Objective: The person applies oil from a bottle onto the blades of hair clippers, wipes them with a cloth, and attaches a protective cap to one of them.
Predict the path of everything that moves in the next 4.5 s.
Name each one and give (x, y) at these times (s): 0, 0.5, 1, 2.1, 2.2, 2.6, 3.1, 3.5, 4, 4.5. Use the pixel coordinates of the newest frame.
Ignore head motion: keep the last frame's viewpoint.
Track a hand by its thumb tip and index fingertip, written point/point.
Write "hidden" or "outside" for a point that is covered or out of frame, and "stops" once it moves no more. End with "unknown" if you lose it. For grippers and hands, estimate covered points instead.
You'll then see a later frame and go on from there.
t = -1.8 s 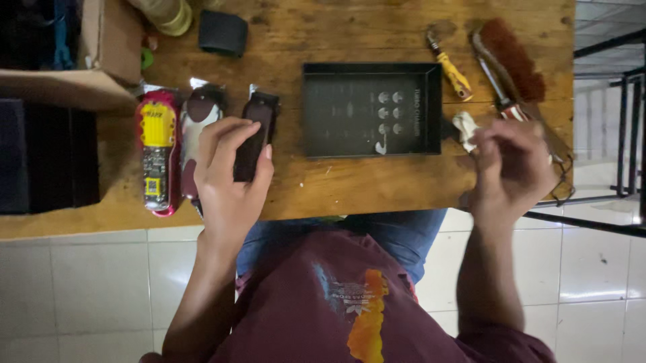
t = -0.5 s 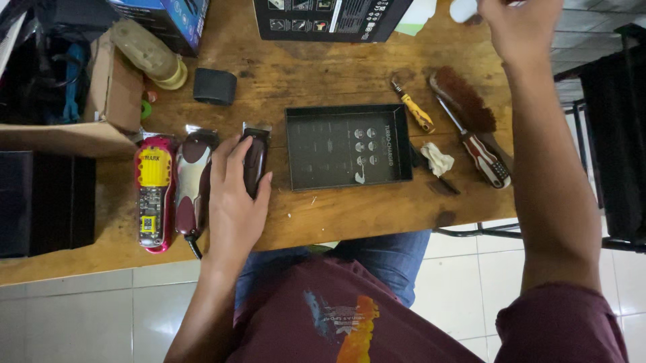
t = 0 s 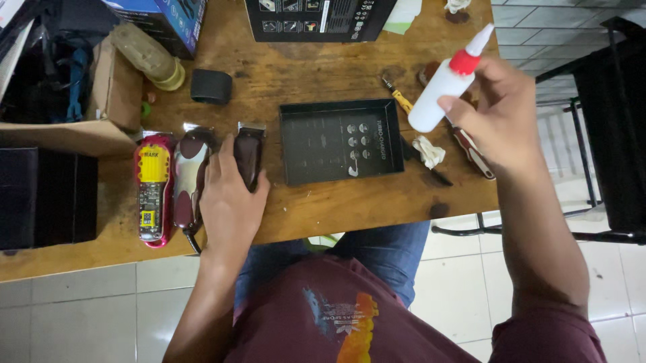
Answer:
dark maroon cordless hair clipper: (247, 169) (265, 188) (366, 230) (394, 249) (395, 248) (396, 248) (395, 248) (392, 248) stops
white oil bottle with red cap: (447, 85) (449, 122) (448, 129) (433, 117) (436, 113) (442, 114) (447, 108) (451, 107) (463, 103) (472, 99)
left hand: (263, 173)/(228, 137) (289, 203)/(266, 171) (372, 261)/(354, 201) (400, 295)/(377, 230) (400, 295)/(376, 230) (401, 298)/(376, 227) (399, 298)/(377, 223) (397, 297)/(376, 225) (395, 293)/(375, 222) (394, 292)/(373, 220)
right hand: (444, 103)/(451, 74) (442, 142)/(448, 108) (441, 143)/(451, 106) (429, 140)/(426, 105) (431, 141)/(428, 102) (438, 143)/(433, 102) (453, 134)/(447, 98) (462, 136)/(449, 100) (480, 128)/(465, 94) (473, 100)/(478, 71)

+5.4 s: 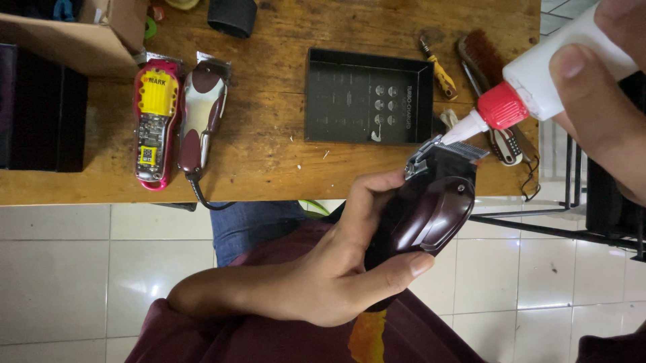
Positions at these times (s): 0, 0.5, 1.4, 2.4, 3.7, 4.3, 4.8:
dark maroon cordless hair clipper: (423, 214) (420, 213) (410, 206) stops
white oil bottle with red cap: (543, 76) (545, 77) (528, 63) (526, 66) (540, 68) stops
left hand: (423, 262)/(408, 182) (421, 263)/(409, 183) (423, 267)/(417, 192) stops
right hand: (561, 81)/(586, 40) (525, 114)/(564, 39) (519, 99)/(540, 32) (533, 89)/(541, 37) (546, 69)/(550, 35) (554, 70)/(566, 20) (527, 106)/(554, 29)

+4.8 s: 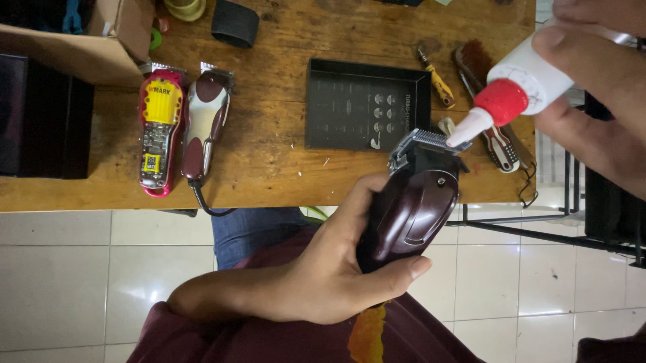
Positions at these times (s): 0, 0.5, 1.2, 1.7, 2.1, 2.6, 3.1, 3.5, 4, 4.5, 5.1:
dark maroon cordless hair clipper: (410, 209) (407, 209) (406, 207) (407, 208) (406, 207) (406, 207) (403, 208) (403, 203) (402, 187) (370, 173) (350, 176)
white oil bottle with red cap: (531, 76) (543, 77) (546, 81) (554, 83) (559, 86) (562, 88) (565, 86) (578, 86) (586, 83) (566, 75) (463, 17)
left hand: (423, 270)/(416, 199) (420, 268)/(414, 199) (418, 266)/(415, 194) (420, 266)/(417, 194) (421, 266)/(413, 201) (420, 266)/(414, 200) (419, 268)/(411, 200) (419, 266)/(411, 192) (409, 225)/(399, 159) (388, 211)/(377, 159) (372, 205)/(363, 159)
right hand: (524, 112)/(548, 38) (539, 116)/(554, 53) (540, 120)/(547, 69) (554, 85)/(559, 64) (562, 85)/(570, 72) (565, 89)/(572, 86) (562, 93)/(565, 70) (538, 128)/(585, 62) (565, 110)/(596, 78) (549, 101)/(591, 75) (462, 31)/(474, 18)

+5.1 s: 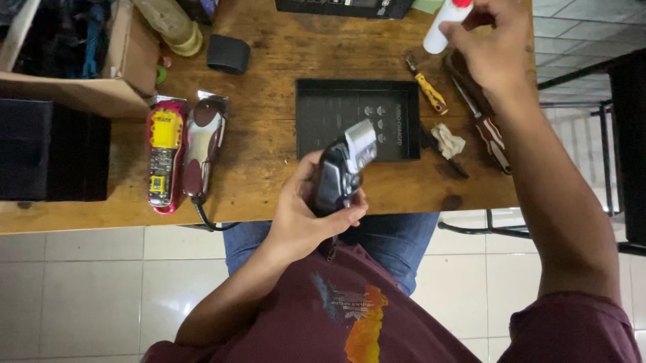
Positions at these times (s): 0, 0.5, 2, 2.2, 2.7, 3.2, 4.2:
dark maroon cordless hair clipper: (337, 184) (336, 192) (347, 194) (344, 195) (364, 199) (355, 195) (360, 216)
white oil bottle with red cap: (450, 19) (435, 23) (431, 35) stops
crumpled white cloth: (447, 141) (447, 141) (364, 146) (355, 153) (427, 174) (423, 165) (385, 182)
left hand: (359, 210)/(348, 167) (339, 202)/(350, 161) (367, 209)/(356, 160) (365, 210)/(353, 161) (382, 226)/(373, 168) (370, 218)/(365, 162) (380, 245)/(380, 185)
right hand: (450, 33)/(460, 19) (433, 36)/(444, 24) (362, 161)/(360, 147) (356, 177)/(352, 157) (446, 169)/(436, 161) (429, 158)/(421, 155) (378, 203)/(380, 188)

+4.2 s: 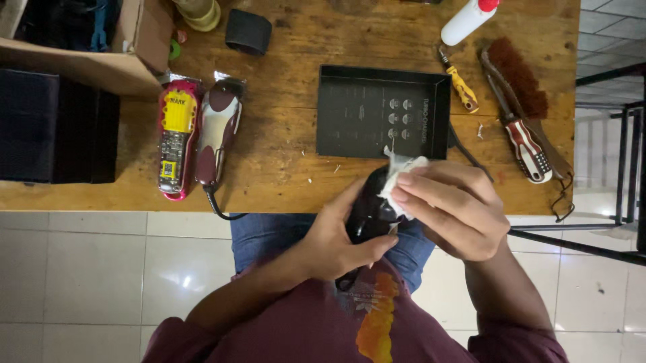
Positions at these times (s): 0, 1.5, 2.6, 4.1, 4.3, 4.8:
dark maroon cordless hair clipper: (371, 212) (339, 161) (289, 148) (311, 145) (334, 154) (312, 154)
crumpled white cloth: (402, 179) (379, 149) (339, 231) (318, 248) (395, 167) (325, 234)
left hand: (391, 243)/(393, 180) (354, 197)/(338, 140) (267, 148)/(304, 132) (306, 138)/(332, 137) (321, 144)/(355, 140) (299, 138)/(335, 120)
right hand: (392, 201)/(396, 186) (387, 149)/(389, 142) (352, 230)/(337, 230) (344, 250)/(329, 245) (398, 169)/(397, 168) (339, 224)/(332, 223)

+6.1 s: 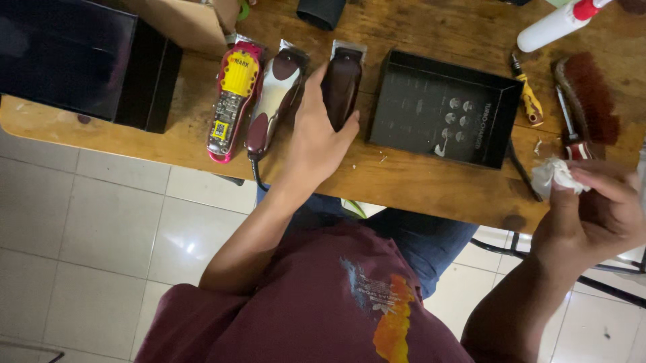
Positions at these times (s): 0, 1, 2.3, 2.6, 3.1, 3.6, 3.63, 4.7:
white oil bottle with red cap: (559, 23) (559, 23) (559, 23) (559, 23) (602, 54) (618, 180) (611, 181) (540, 219)
crumpled white cloth: (555, 178) (555, 154) (558, 153) (558, 153) (558, 153) hidden hidden hidden
maroon and silver corded hair clipper: (274, 99) (281, 93) (340, 156) (374, 175) (396, 195) (398, 200) (397, 199) (397, 190)
left hand: (354, 113)/(326, 63) (291, 116)/(266, 68) (347, 198)/(338, 139) (383, 212)/(380, 150) (397, 224)/(415, 163) (408, 217)/(421, 169) (407, 213)/(422, 167) (401, 196)/(396, 154)
right hand: (560, 179)/(569, 181) (571, 149)/(575, 138) (571, 135)/(578, 126) (564, 43)/(595, 14) (559, 71)/(593, 47) (526, 202)/(578, 141) (524, 202)/(573, 144) (521, 174)/(566, 125)

